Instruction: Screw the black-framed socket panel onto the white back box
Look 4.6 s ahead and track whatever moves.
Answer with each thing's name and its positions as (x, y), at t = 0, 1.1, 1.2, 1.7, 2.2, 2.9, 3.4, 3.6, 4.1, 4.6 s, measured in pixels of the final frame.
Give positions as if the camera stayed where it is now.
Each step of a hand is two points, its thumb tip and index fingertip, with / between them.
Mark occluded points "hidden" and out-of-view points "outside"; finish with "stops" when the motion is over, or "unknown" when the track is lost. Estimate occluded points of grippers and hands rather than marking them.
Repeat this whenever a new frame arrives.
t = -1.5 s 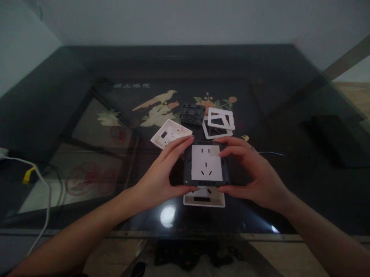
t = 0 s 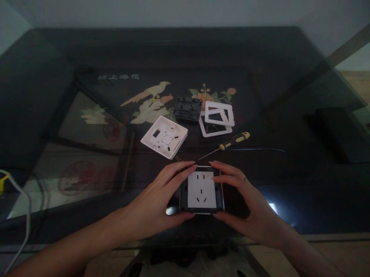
black-framed socket panel: (201, 191) (203, 191) (203, 191) (204, 194) (206, 203) (205, 193) (204, 185) stops
white back box: (201, 192) (203, 192) (203, 192) (204, 195) (209, 200) (207, 189) (203, 181) (203, 182) (202, 186) (203, 188)
small metal screw: (177, 159) (177, 159) (177, 159) (177, 159) (179, 162) (196, 150) (227, 163) (230, 166) (232, 169) (222, 178)
small metal screw: (180, 158) (180, 158) (180, 158) (180, 158) (182, 160) (190, 150) (197, 144) stops
left hand: (188, 211)/(199, 168) (193, 213)/(199, 169) (192, 212)/(199, 170) (190, 215)/(200, 173) (193, 224)/(202, 180) (193, 212)/(201, 173) (193, 203)/(201, 167) (193, 204)/(200, 167) (192, 204)/(198, 166) (193, 204)/(197, 166)
right hand: (216, 210)/(212, 182) (219, 211)/(217, 187) (218, 212)/(217, 187) (224, 206)/(221, 176) (182, 163)/(182, 157) (197, 147)/(199, 147) (226, 159)/(230, 157) (233, 164)/(233, 159) (233, 165)/(239, 163) (226, 177)/(225, 179)

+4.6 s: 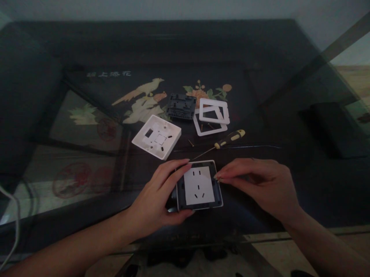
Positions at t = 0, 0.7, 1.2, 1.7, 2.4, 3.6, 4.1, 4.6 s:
white back box: (199, 187) (199, 187) (199, 187) (199, 187) (199, 187) (208, 189) stops
yellow and black screwdriver: (222, 143) (222, 143) (222, 143) (222, 143) (221, 143) (315, 152) (297, 170) (280, 188)
left hand: (188, 205)/(191, 167) (189, 206)/(192, 166) (190, 207)/(192, 166) (190, 207)/(191, 167) (189, 206)/(192, 168) (214, 201)/(215, 167) stops
right hand: (220, 178)/(219, 180) (219, 180)/(215, 187) (220, 186)/(211, 188) (218, 181)/(214, 187) (232, 149)/(227, 136) outside/(357, 132) unknown

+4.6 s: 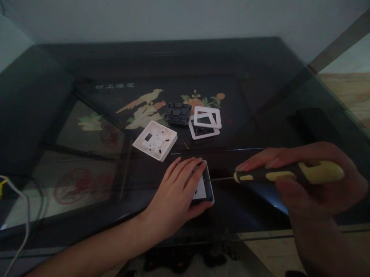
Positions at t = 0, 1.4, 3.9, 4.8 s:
yellow and black screwdriver: (250, 176) (225, 189) (228, 182) (232, 182)
right hand: (259, 181)/(269, 170) (220, 186)/(209, 184) (223, 194)/(221, 171) (227, 181)/(233, 174)

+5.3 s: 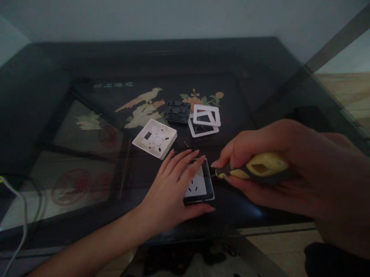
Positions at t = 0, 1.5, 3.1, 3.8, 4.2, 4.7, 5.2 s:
yellow and black screwdriver: (236, 172) (229, 174) hidden (227, 176) (224, 171) (224, 170) hidden
left hand: (211, 207)/(205, 160) (194, 200)/(195, 164) stops
right hand: (229, 174)/(231, 167) (227, 174)/(208, 175) unknown

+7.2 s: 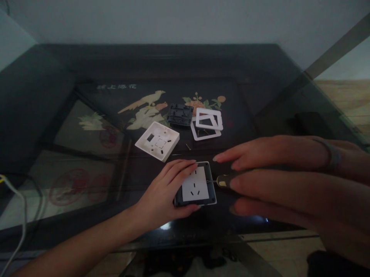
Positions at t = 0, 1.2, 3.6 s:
yellow and black screwdriver: hidden (232, 181) (227, 175)

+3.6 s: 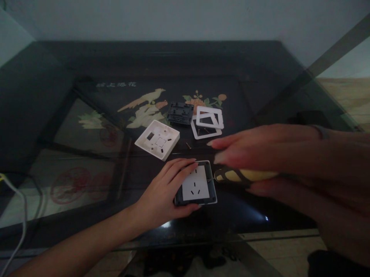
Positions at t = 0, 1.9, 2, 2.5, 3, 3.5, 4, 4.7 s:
yellow and black screwdriver: (230, 175) (230, 164) (231, 166) (230, 168) (232, 179) (229, 175) (238, 142) (212, 152)
left hand: (196, 203)/(200, 165) (195, 201)/(198, 166) (196, 203)/(198, 165) (196, 204)/(198, 167) (197, 203)/(200, 166) (195, 217)/(194, 159) (180, 206)/(186, 159) (187, 208)/(192, 159)

